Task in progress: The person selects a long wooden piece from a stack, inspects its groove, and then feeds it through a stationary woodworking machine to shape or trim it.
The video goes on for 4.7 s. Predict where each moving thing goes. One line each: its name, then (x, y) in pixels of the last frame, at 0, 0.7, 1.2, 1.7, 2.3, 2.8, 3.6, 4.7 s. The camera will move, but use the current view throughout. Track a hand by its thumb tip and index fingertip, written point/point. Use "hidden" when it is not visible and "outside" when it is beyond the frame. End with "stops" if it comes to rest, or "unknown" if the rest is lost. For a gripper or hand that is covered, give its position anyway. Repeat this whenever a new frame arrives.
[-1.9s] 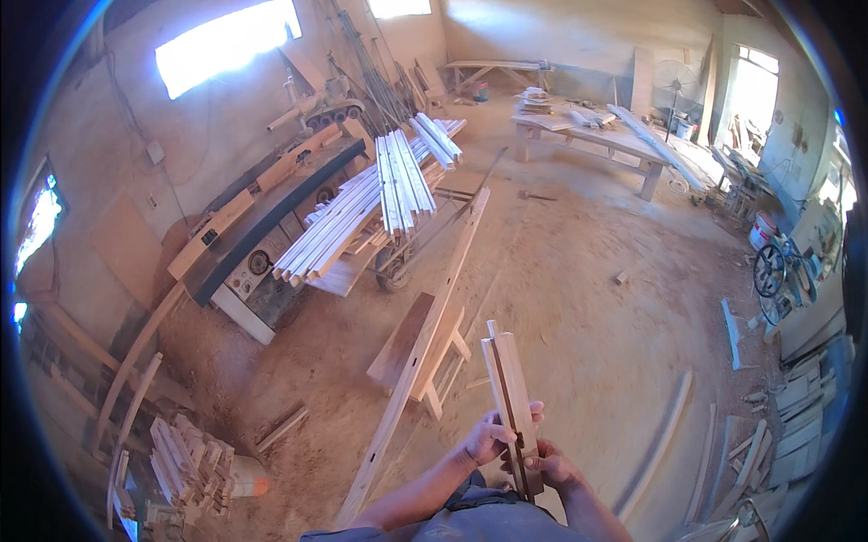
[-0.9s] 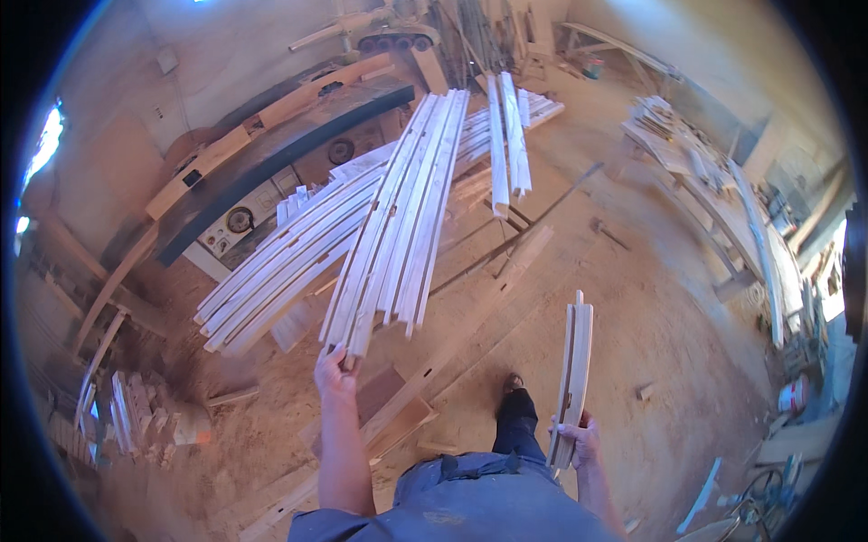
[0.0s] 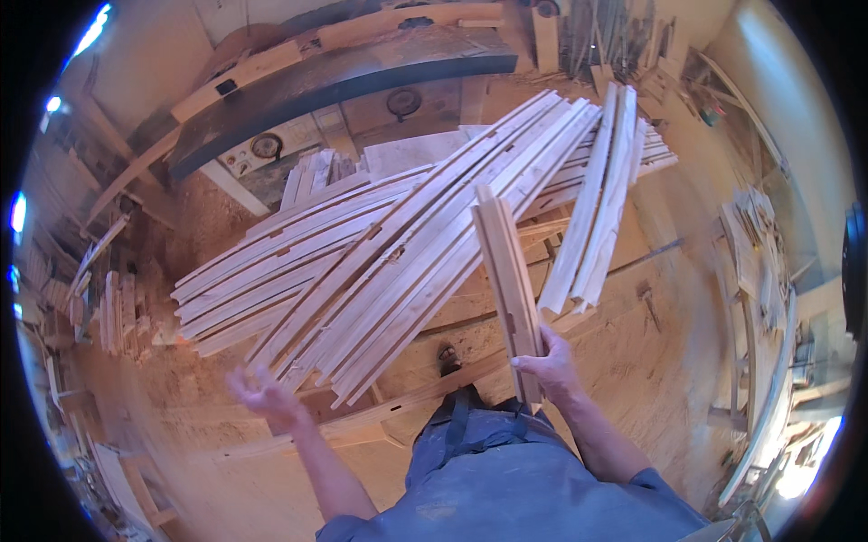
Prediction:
short grooved wooden piece with tenon: (510, 298) (398, 267) (386, 246) (479, 260) (542, 261) (532, 267) (478, 264) (466, 266)
bunch of long grooved wooden rails: (427, 233) (427, 233) (427, 233) (427, 233) (427, 233) (427, 233) (427, 233) (462, 247)
left hand: (263, 365)/(247, 360) (392, 278)/(388, 248) (381, 263)/(365, 228) (492, 284)/(478, 255) (425, 307)/(440, 273) (426, 308)/(441, 269) (386, 319)/(364, 298) (333, 360)/(325, 354)
right hand: (514, 361)/(519, 331) (471, 357)/(454, 310) (520, 356)/(503, 337) (512, 341)/(499, 308) (545, 318)/(544, 294) (547, 330)/(544, 302) (514, 326)/(507, 288) (494, 336)/(496, 302)

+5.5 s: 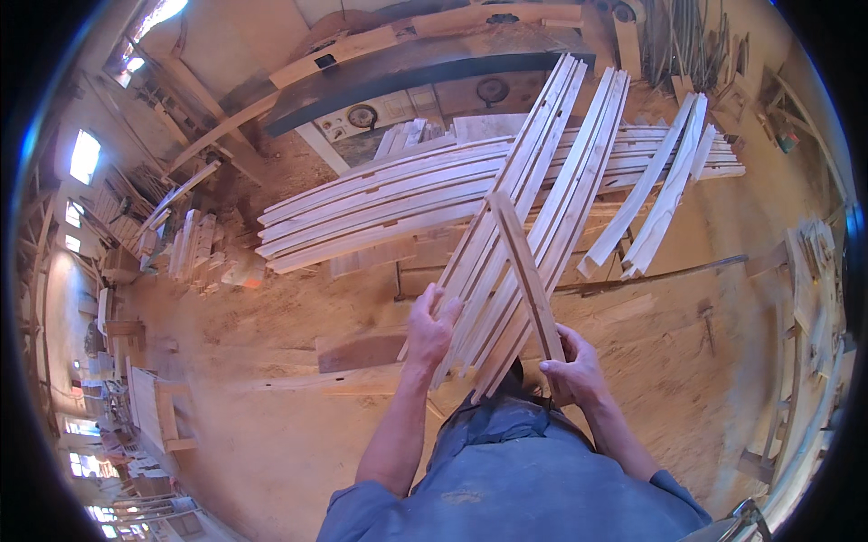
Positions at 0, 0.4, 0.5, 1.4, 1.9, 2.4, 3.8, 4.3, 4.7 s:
short grooved wooden piece with tenon: (530, 291) (437, 293) (385, 253) (348, 198) (445, 246) (372, 195) (350, 237) (374, 232) (328, 196)
left hand: (454, 301)/(443, 291) (427, 299)/(430, 280) (379, 263)/(377, 245) (331, 203)/(335, 181) (417, 242)/(435, 228) (383, 221)/(378, 182) (363, 244)/(343, 221) (353, 230)/(361, 211) (336, 209)/(329, 184)
right hand: (540, 367)/(549, 327) (512, 381)/(525, 334) (533, 367)/(547, 333) (534, 374)/(547, 353) (481, 297)/(507, 260) (394, 231)/(367, 162) (398, 298)/(394, 279) (389, 316)/(411, 268) (472, 335)/(488, 301)

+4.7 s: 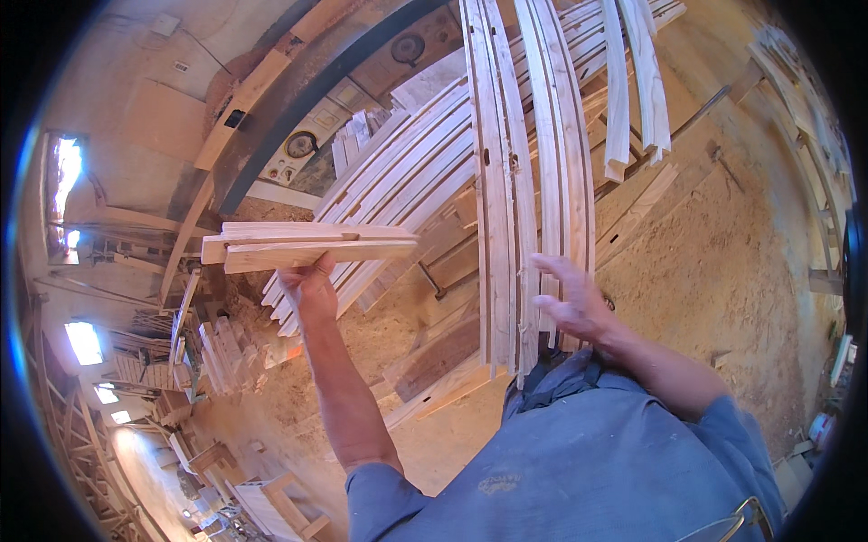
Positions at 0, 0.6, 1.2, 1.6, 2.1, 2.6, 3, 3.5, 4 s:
short grooved wooden piece with tenon: (312, 247) (297, 233) (294, 243) (354, 281) (388, 271) (422, 276) (428, 276) (439, 270) (472, 259)
left hand: (329, 255)/(306, 234) (311, 240)/(280, 207) (316, 236)/(279, 225) (359, 260)/(332, 246) (360, 268)/(325, 256) (394, 281)/(403, 261) (411, 278)/(429, 260) (425, 276)/(406, 261) (449, 270)/(452, 256)
right hand: (541, 301)/(538, 258) (606, 303)/(606, 282) (600, 307)/(597, 287) (561, 310)/(550, 288) (459, 345)/(454, 286) (452, 357)/(467, 302) (474, 353)/(483, 299) (495, 342)/(496, 280) (537, 324)/(534, 268)

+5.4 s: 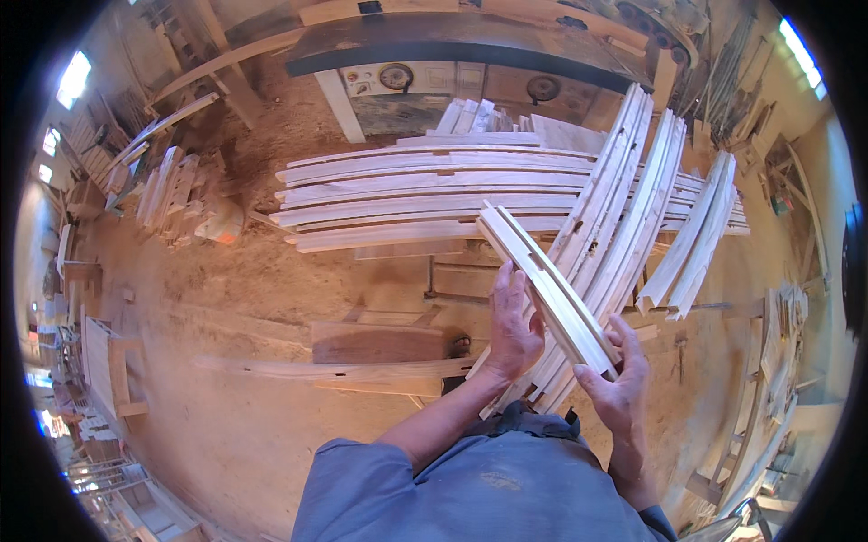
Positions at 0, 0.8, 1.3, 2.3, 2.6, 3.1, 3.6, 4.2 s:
short grooved wooden piece with tenon: (549, 291) (392, 224) (401, 173) (427, 136) (437, 132) (450, 132) (452, 130) (457, 128)
left hand: (537, 306)/(516, 266) (431, 246)/(418, 199) (429, 210)/(428, 164) (446, 186)/(449, 159) (453, 182)/(454, 154) (463, 183)/(463, 156) (464, 181)/(459, 148) (468, 176)/(463, 150)
right hand: (577, 371)/(606, 321) (566, 400)/(564, 375) (585, 408)/(582, 393) (584, 406)/(583, 394) (584, 407)/(585, 395) (585, 413)/(586, 402) stops

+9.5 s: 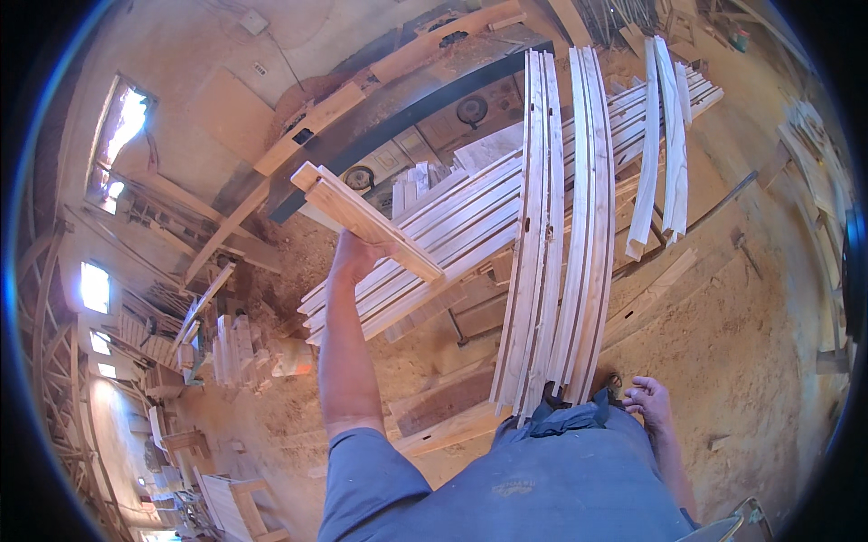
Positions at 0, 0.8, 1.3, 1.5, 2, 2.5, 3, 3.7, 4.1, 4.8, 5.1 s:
short grooved wooden piece with tenon: (368, 222) (373, 217) (379, 212) (382, 212) (379, 213) (372, 220) (366, 230) (365, 228) (360, 238) stops
left hand: (396, 249)/(385, 225) (403, 247)/(393, 230) (407, 244)/(395, 224) (408, 243)/(394, 224) (408, 245)/(396, 226) (401, 249)/(393, 228) (393, 255)/(382, 226) (399, 257)/(389, 231) (398, 266)/(385, 240) stops
right hand: (632, 391)/(633, 380) (633, 389)/(637, 379) (633, 388)/(636, 375) (634, 391)/(638, 378) (634, 398)/(637, 386) (634, 412)/(637, 400) (620, 379)/(634, 332) (552, 212)/(559, 182) (495, 171)/(496, 115) (520, 219)/(513, 202) (518, 219)/(515, 204)

